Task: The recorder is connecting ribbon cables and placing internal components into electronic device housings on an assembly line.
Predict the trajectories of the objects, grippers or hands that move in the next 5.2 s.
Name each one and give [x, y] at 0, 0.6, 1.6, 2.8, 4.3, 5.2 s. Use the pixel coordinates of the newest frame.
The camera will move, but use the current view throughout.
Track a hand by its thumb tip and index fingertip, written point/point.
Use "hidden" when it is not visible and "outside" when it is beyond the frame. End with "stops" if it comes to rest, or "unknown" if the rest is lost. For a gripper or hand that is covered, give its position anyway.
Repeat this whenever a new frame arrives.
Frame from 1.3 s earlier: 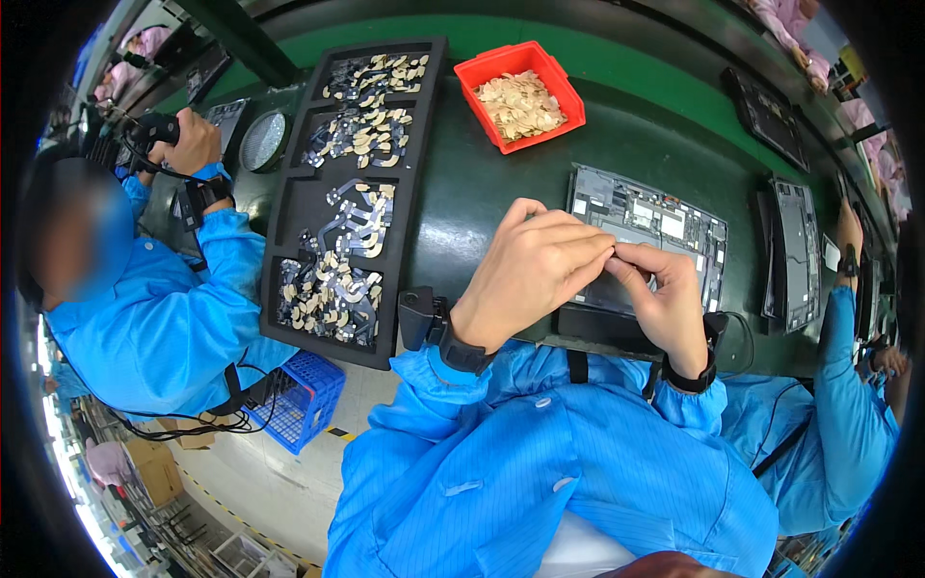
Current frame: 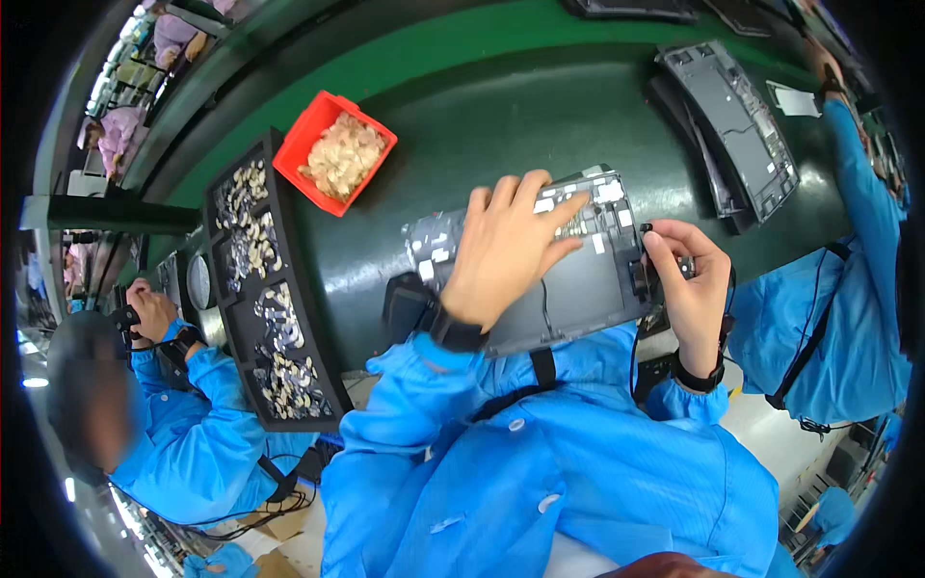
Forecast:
open gray tablet housing with circuit board: [532, 267] [523, 306] [522, 307] [520, 307] [535, 294] [538, 294]
small black ribbon cable: [676, 262] [629, 272] [624, 269] [625, 272] [634, 270] [606, 267]
left hand: [569, 233]/[581, 188] [555, 291]/[562, 261] [558, 291]/[562, 260] [559, 290]/[566, 260] [610, 288]/[614, 274] [608, 285]/[616, 270]
right hand: [648, 238]/[646, 222] [596, 252]/[595, 247] [591, 251]/[590, 247] [591, 252]/[592, 249] [645, 239]/[643, 234] [638, 260]/[636, 255]

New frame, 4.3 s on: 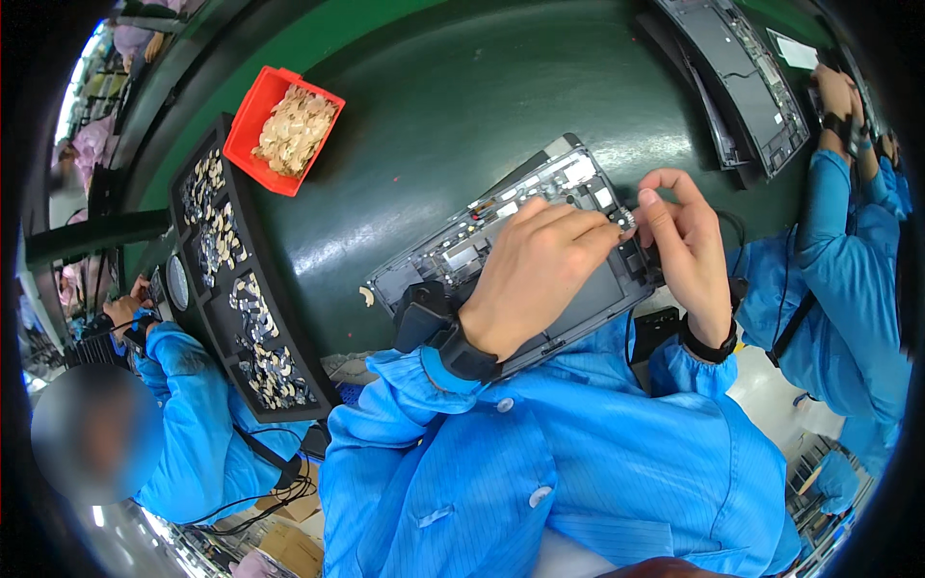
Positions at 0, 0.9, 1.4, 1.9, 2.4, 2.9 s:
open gray tablet housing with circuit board: [517, 260] [523, 259] [524, 258] [521, 257] [525, 247] outside
small black ribbon cable: [629, 231] [596, 228] [597, 227] hidden hidden hidden
left hand: [600, 252]/[605, 235] [599, 248]/[608, 230] [601, 252]/[611, 234] [616, 275]/[612, 226] [605, 304]/[615, 235] [476, 294]/[464, 270]
right hand: [640, 195]/[638, 189] [632, 218]/[630, 213] [634, 219]/[628, 217] [631, 219]/[628, 217] [662, 202]/[661, 189] outside

